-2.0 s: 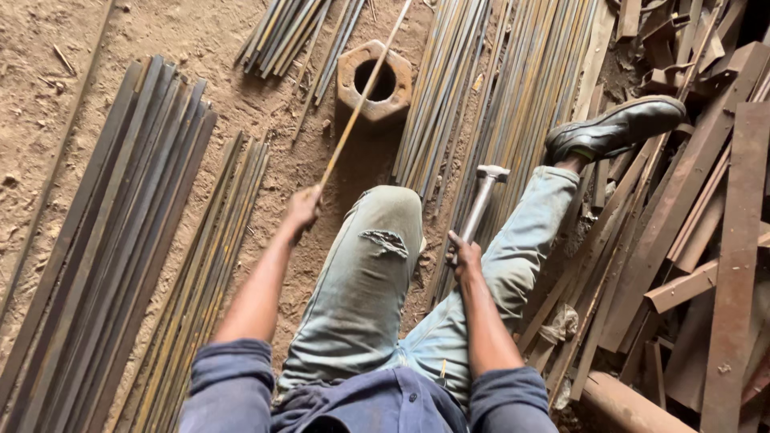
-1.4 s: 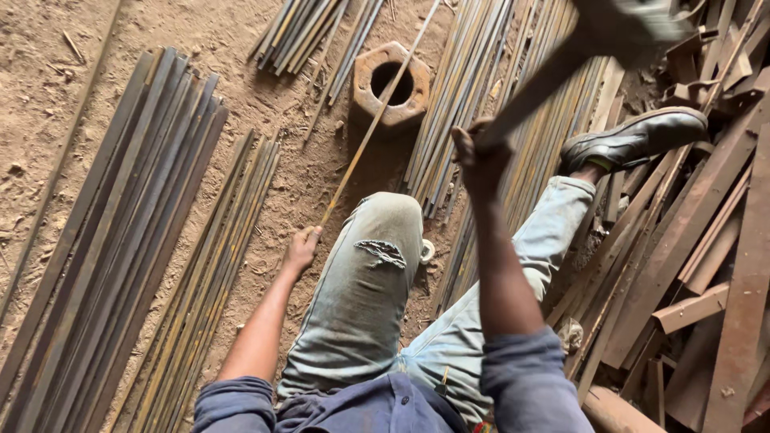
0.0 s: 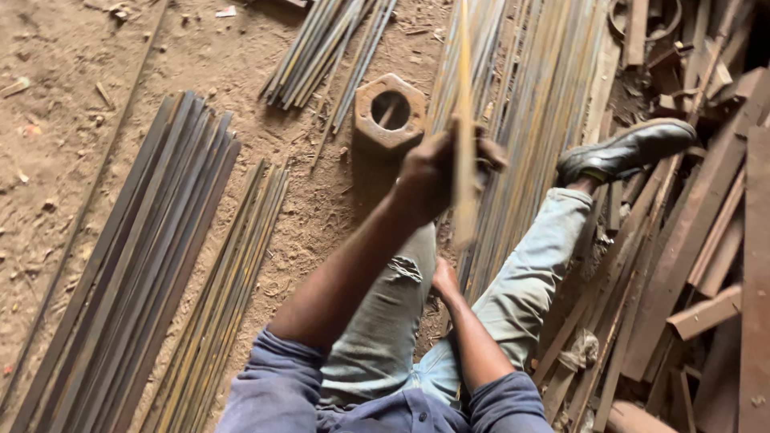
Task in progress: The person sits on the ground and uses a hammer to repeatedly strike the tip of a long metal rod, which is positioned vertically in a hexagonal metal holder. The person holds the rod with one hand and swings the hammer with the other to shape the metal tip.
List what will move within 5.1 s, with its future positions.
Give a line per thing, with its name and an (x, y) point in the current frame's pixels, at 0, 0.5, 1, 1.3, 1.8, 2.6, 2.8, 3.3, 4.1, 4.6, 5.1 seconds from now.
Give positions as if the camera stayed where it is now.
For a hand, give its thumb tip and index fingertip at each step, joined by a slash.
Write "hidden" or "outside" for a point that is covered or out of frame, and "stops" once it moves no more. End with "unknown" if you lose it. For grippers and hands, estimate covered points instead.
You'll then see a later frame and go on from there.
long thin square metal rod: (464, 84) (371, 137) (364, 171) (367, 171) (362, 170) (408, 93) (433, 92) (541, 71) (553, 69) (497, 87) (363, 146)
metal hammer: (431, 235) (427, 209) (438, 117) (445, 106) (430, 131) (425, 277) (421, 277) (424, 280) (426, 277) (428, 276) (458, 163)
left hand: (444, 127)/(480, 139) (326, 241)/(323, 251) (300, 296)/(298, 298) (297, 318)/(296, 319) (275, 339)/(270, 341) (339, 228)/(336, 238) (386, 212)/(393, 217) (530, 148)/(576, 142) (543, 107)/(577, 146) (478, 127)/(515, 150) (319, 255)/(320, 269)
right hand: (419, 263)/(429, 259) (429, 269)/(430, 260) (439, 175)/(446, 169) (434, 169)/(444, 168) (440, 193)/(443, 183) (418, 290)/(425, 278) (416, 291)/(423, 278) (416, 289)/(420, 277) (413, 286)/(417, 289) (416, 287)/(415, 284) (447, 226)/(455, 226)

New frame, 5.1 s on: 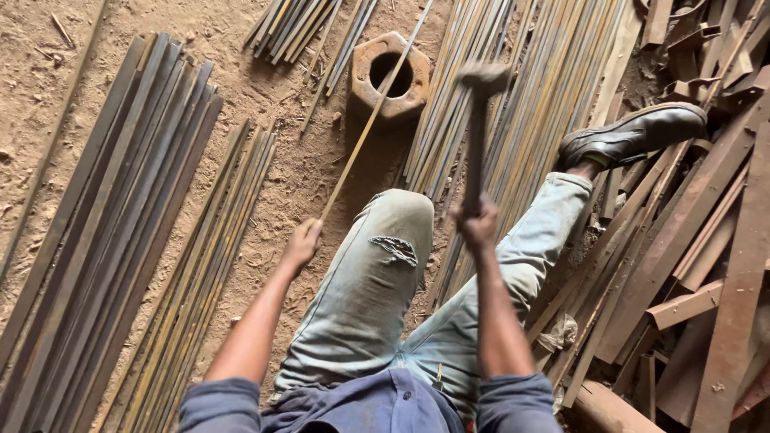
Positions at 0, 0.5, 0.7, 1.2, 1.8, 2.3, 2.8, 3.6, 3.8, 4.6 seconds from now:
long thin square metal rod: (377, 111) (374, 137) (376, 134) (468, 108) (582, 101) (439, 97) (394, 89) (381, 120) (379, 131) (355, 157)
metal hammer: (476, 142) (427, 115) (446, 111) (440, 126) (466, 125) (443, 147) (437, 131) (463, 88) (451, 96) (487, 62)
left hand: (320, 222)/(319, 236) (295, 285)/(296, 300) (301, 278)/(301, 291) (444, 205)/(458, 192) (565, 111)/(597, 147) (408, 108)/(440, 123) (353, 170)/(347, 186) (355, 159)/(351, 155) (348, 176)/(344, 171) (284, 259)/(281, 252)
right hand: (455, 207)/(464, 208) (435, 167)/(446, 155) (438, 177)/(449, 165) (455, 181)/(462, 171) (521, 142)/(552, 139) (444, 193)/(453, 183) (433, 186)/(444, 189) (455, 145)/(455, 153) (454, 146)/(452, 160) (483, 132)/(470, 148)

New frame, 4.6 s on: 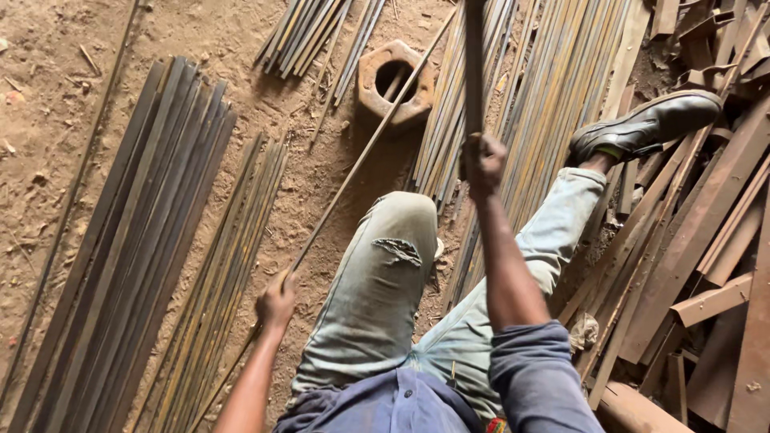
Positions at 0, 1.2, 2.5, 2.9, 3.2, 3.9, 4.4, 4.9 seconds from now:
long thin square metal rod: (355, 171) (376, 168) (461, 58) (561, 100) (570, 105) (566, 90) (383, 105) (378, 128)
metal hammer: (474, 70) (463, 209) (460, 211) (458, 213) (454, 237) (453, 238) (449, 205) (488, 97)
left hand: (292, 275)/(289, 269) (366, 203)/(358, 205) (427, 139)/(423, 108) (550, 148)/(568, 104) (555, 144)/(596, 140) (554, 112)/(574, 141) (360, 186)/(363, 192) (317, 253)/(318, 251)
right hand: (476, 139)/(465, 154) (448, 252)/(452, 252) (443, 252)/(449, 250) (440, 249)/(446, 247) (437, 248)/(443, 247) (439, 249)/(443, 249) (440, 252)/(441, 252) (459, 173)/(476, 168)

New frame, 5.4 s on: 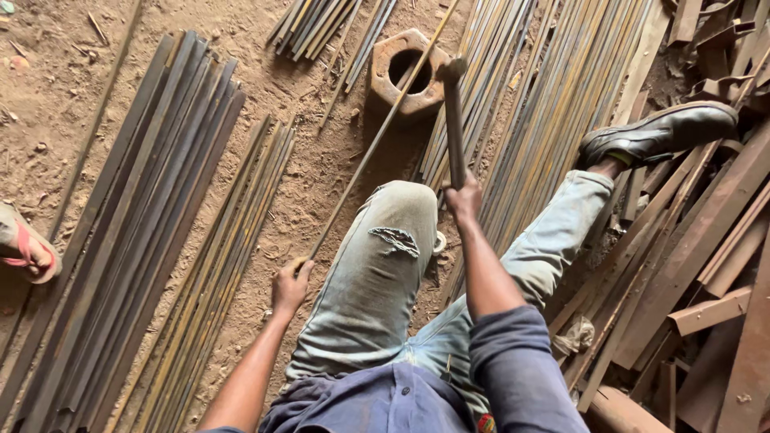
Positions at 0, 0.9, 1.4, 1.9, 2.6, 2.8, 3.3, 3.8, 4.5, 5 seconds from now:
long thin square metal rod: (379, 136) (573, 120) (596, 110) (600, 104) (611, 102) (601, 100) (401, 104) (404, 116) (402, 99) (401, 105)
metal hammer: (455, 124) (439, 141) (444, 146) (442, 143) (440, 145) (440, 144) (462, 148) (472, 99) (447, 140) (451, 140)
left hand: (309, 265)/(309, 262) (569, 213)/(611, 192) (583, 191)/(616, 216) (589, 167)/(603, 225) (599, 165)/(650, 196) (579, 170)/(617, 202) (344, 214)/(346, 235) (388, 142)/(383, 158) (352, 197)/(350, 214) (349, 191)/(348, 196)
right hand: (450, 188)/(461, 167) (432, 202)/(447, 195) (440, 205)/(453, 197) (442, 205)/(454, 197) (445, 205)/(456, 197) (447, 207)/(456, 201) (453, 204)/(461, 203) (462, 157)/(469, 152) (459, 203)/(463, 192) (460, 204)/(464, 193)

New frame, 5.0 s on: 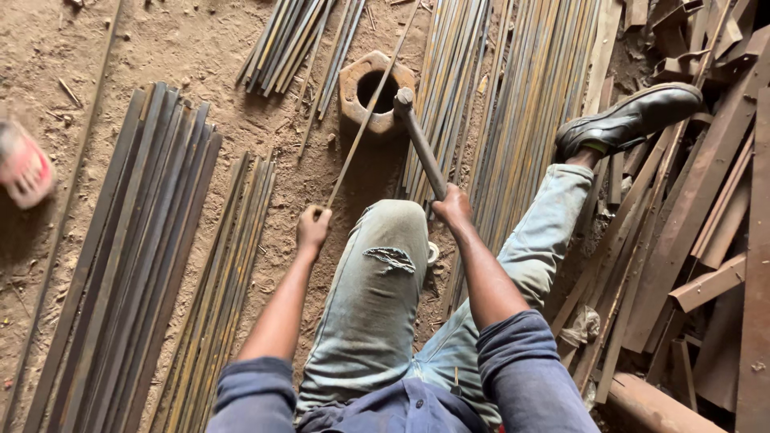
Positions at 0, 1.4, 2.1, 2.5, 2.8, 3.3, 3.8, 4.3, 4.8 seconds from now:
long thin square metal rod: (367, 117) (361, 127) (356, 129) (360, 125) (359, 129) stops
left hand: (328, 208)/(329, 213) (335, 187)/(337, 194) (298, 249)/(290, 247) (299, 246)/(298, 265) (299, 254)/(300, 272) (298, 260)/(299, 274) (295, 268)/(295, 289) stops

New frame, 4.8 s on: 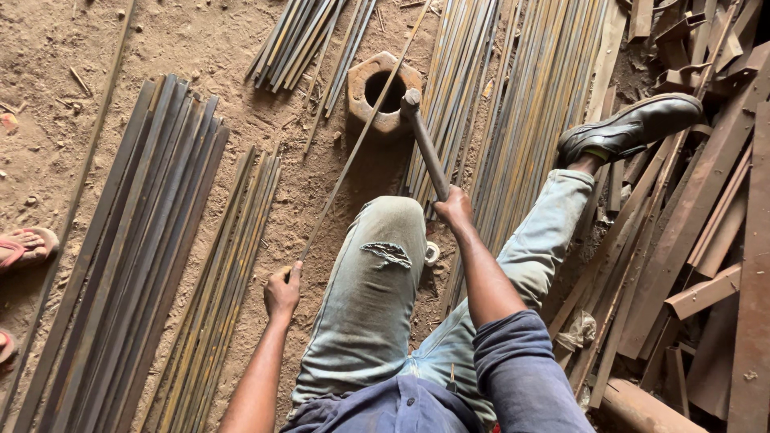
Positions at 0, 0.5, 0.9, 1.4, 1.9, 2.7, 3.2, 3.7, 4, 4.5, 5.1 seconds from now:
long thin square metal rod: (363, 133) (362, 137) (359, 141) (358, 141) (359, 141) (358, 141) (362, 134) (466, 110) (533, 105) (465, 101) (361, 161)
metal hammer: (426, 144) (428, 143) (428, 145) (427, 144) (427, 144) (427, 144) (428, 143) (416, 117) (424, 139) (414, 110) (425, 145)
left hand: (297, 264)/(296, 283) (294, 269)/(292, 289) (290, 279)/(288, 299) (290, 280)/(289, 300) (291, 280)/(289, 300) (290, 280)/(289, 301) (304, 256)/(303, 279) (449, 149)/(476, 117) (517, 109)/(551, 119) (439, 97)/(479, 112) (325, 232)/(332, 252)

